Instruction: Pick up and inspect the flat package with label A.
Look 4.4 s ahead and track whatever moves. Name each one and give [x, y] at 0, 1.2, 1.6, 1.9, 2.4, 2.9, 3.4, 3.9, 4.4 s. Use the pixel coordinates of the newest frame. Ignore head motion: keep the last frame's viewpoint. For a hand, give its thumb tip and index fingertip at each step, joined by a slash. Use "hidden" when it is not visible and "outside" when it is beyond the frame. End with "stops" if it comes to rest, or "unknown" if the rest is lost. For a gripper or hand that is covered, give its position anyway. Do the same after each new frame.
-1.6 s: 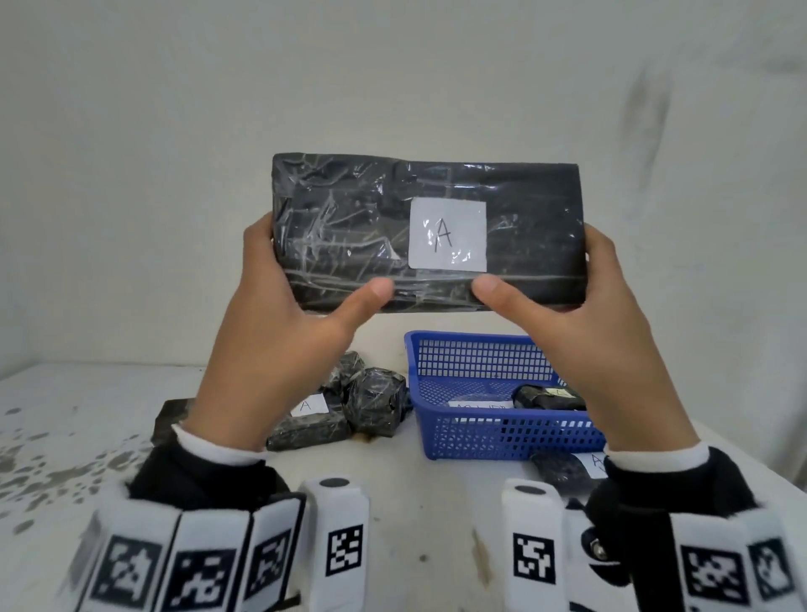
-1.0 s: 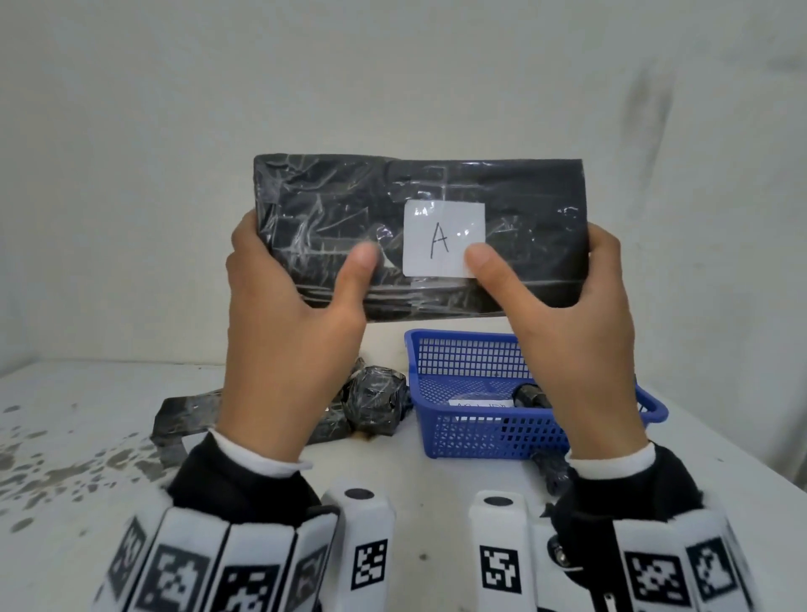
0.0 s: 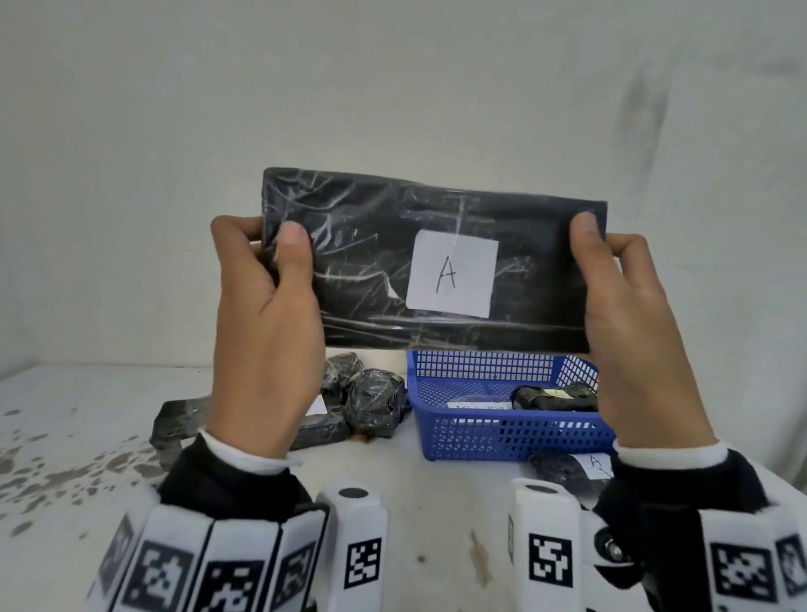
large flat black wrapped package labeled A: [434, 262] [421, 279] [412, 298] [407, 309] [402, 342] [433, 344] [424, 299] [444, 270] [436, 262]
left hand: [287, 215]/[295, 233] [440, 287]/[287, 216] [387, 254]/[271, 229] [331, 232]/[275, 219] [359, 265]/[340, 198] [411, 271]/[342, 242] [423, 310]/[368, 207] [428, 272]/[389, 199] [434, 279]/[392, 198]
right hand: [584, 214]/[570, 246] [460, 274]/[548, 228] [512, 233]/[538, 221] [535, 230]/[517, 228] [509, 261]/[511, 223] [462, 299]/[450, 251] [486, 261]/[454, 249] [482, 286]/[485, 235] [466, 305]/[495, 249]

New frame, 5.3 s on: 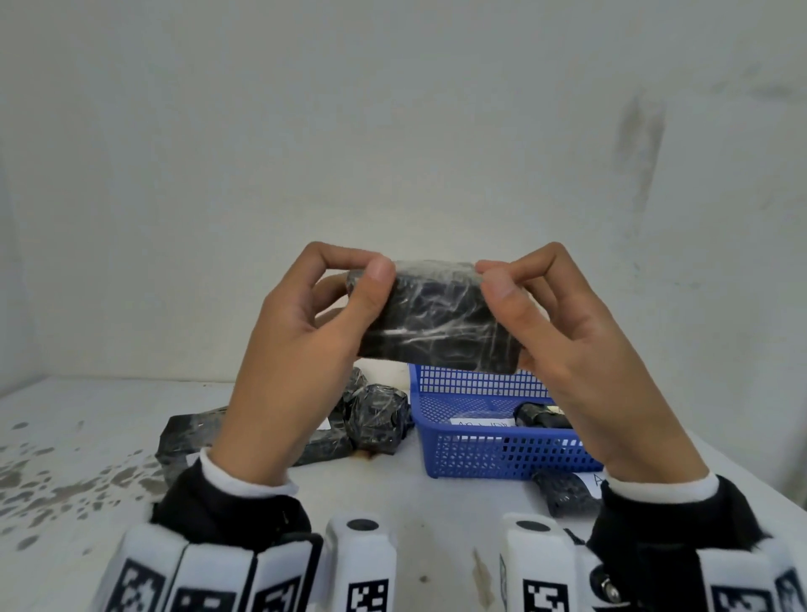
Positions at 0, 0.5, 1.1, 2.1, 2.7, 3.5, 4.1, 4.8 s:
large flat black wrapped package labeled A: [436, 315] [430, 299] [429, 276] [441, 298] [433, 311] [428, 314] [423, 328] [424, 325]
left hand: [390, 272]/[394, 273] [401, 330]/[401, 302] [421, 317]/[381, 251] [412, 293]/[384, 260] [417, 288]/[380, 277] [409, 292]/[394, 239] [408, 287]/[401, 266] [400, 274]/[383, 243]
right hand: [497, 285]/[496, 296] [474, 316]/[519, 211] [443, 330]/[481, 232] [474, 299]/[455, 277] [445, 310]/[455, 286] [456, 297]/[450, 270] [460, 292]/[459, 267] [459, 289]/[464, 261]

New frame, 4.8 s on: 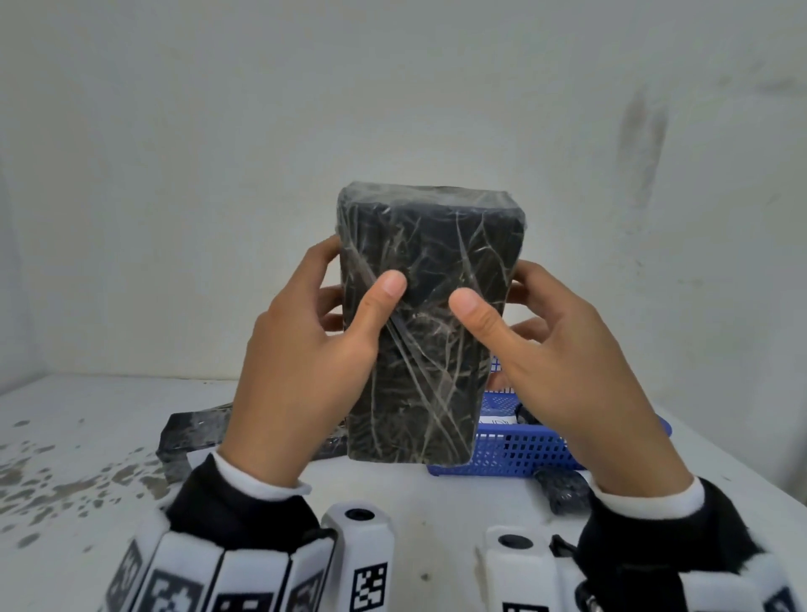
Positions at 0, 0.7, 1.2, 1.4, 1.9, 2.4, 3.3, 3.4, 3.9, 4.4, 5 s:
large flat black wrapped package labeled A: [426, 322] [432, 300] [441, 281] [437, 294] [426, 319] [420, 262] [421, 239] [423, 245] [424, 287] [433, 312] [431, 328]
left hand: [402, 270]/[385, 239] [429, 301]/[387, 230] [416, 271]/[411, 232] [428, 278]/[409, 236] [364, 253]/[395, 272] [394, 312]/[377, 258] [386, 291]/[360, 243] [385, 290]/[358, 252] [392, 294]/[367, 211] [417, 292]/[381, 253] [413, 276]/[364, 269]
right hand: [462, 285]/[466, 257] [471, 296]/[482, 224] [463, 282]/[485, 246] [455, 304]/[483, 256] [466, 301]/[477, 275] [451, 322]/[479, 230] [460, 304]/[460, 250] [464, 302]/[458, 256] [456, 300]/[466, 235] [464, 304]/[487, 252] [464, 288]/[476, 260]

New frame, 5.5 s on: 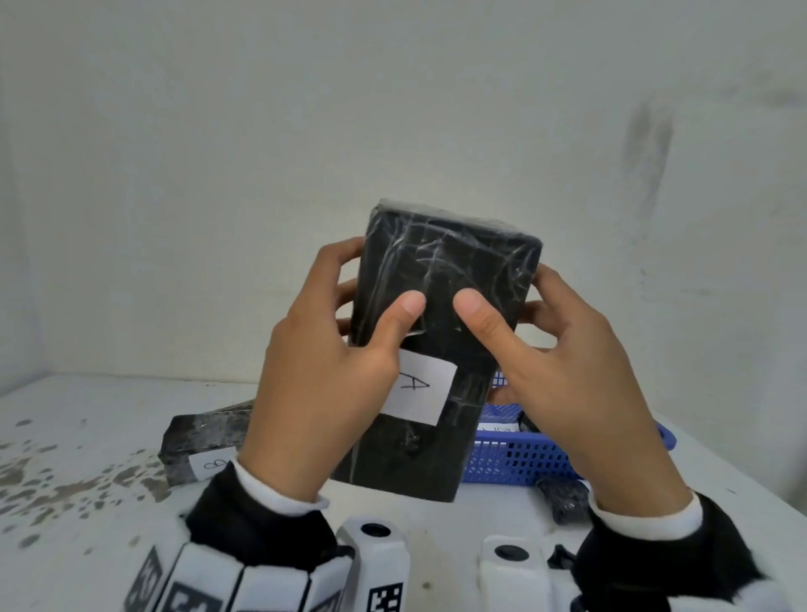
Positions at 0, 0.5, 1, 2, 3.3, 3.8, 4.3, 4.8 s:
large flat black wrapped package labeled A: [431, 350] [429, 346] [446, 344] [439, 329] [428, 275] [424, 306] [491, 328] [438, 531]
left hand: [420, 292]/[390, 238] [429, 290]/[390, 232] [426, 274]/[407, 260] [470, 332]/[405, 272] [398, 299]/[324, 248] [394, 293]/[305, 268] [369, 299]/[362, 265] [347, 472]/[345, 524]
right hand: [468, 292]/[485, 250] [464, 292]/[486, 249] [498, 275]/[474, 266] [467, 294]/[459, 286] [509, 316]/[545, 233] [484, 321]/[553, 249] [552, 308]/[616, 256] [626, 460]/[624, 466]

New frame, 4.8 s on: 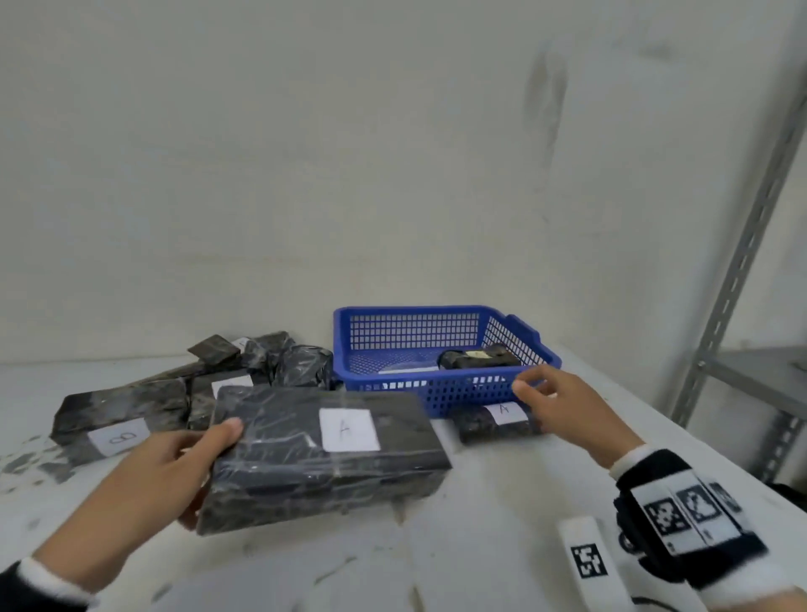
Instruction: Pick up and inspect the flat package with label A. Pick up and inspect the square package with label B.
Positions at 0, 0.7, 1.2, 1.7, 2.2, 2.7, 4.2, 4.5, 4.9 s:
large flat black wrapped package labeled A: [325, 454] [410, 445] [437, 440] [405, 434] stops
black wrapped box package labeled B: [121, 421] [121, 421] [121, 421] [128, 415] [142, 355] [251, 246] [307, 241] [296, 246] [298, 248]
small dark wrapped package labeled A: [496, 421] [525, 421] [549, 413] [554, 409] [554, 409] hidden hidden hidden hidden
left hand: [249, 420]/[252, 468] [322, 421]/[320, 446] [341, 435]/[347, 437] [157, 410]/[117, 365] [134, 366]/[120, 347] [259, 248]/[248, 230] [307, 253]/[272, 166] [287, 273]/[256, 170] [306, 245]/[289, 211]
right hand: [513, 381]/[513, 387] [545, 422]/[539, 402] [558, 409]/[567, 397] [414, 369]/[417, 367] [346, 354]/[341, 330] [351, 261]/[350, 184] [343, 249]/[369, 208] [341, 244]/[356, 217] [345, 235]/[360, 214]

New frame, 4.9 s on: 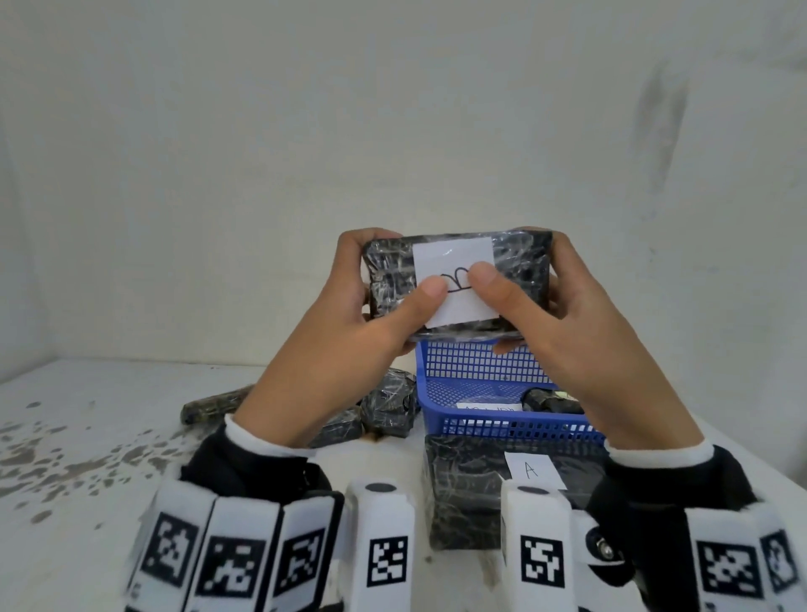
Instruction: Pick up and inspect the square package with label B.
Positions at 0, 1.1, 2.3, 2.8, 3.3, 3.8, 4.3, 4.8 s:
black wrapped box package labeled B: [458, 285] [454, 276] [442, 281] [439, 269] [435, 275] [429, 282] [446, 272] [450, 254]
left hand: [444, 278]/[416, 240] [434, 249]/[400, 203] [437, 276]/[402, 223] [416, 251]/[359, 214] [445, 267]/[386, 219] [391, 211]/[383, 226] [431, 274]/[371, 217] [422, 247]/[394, 175]
right hand: [487, 269]/[485, 245] [467, 261]/[497, 199] [485, 283]/[486, 226] [490, 245]/[513, 177] [462, 290]/[478, 215] [493, 259]/[476, 244] [488, 244]/[501, 187] [488, 273]/[511, 204]

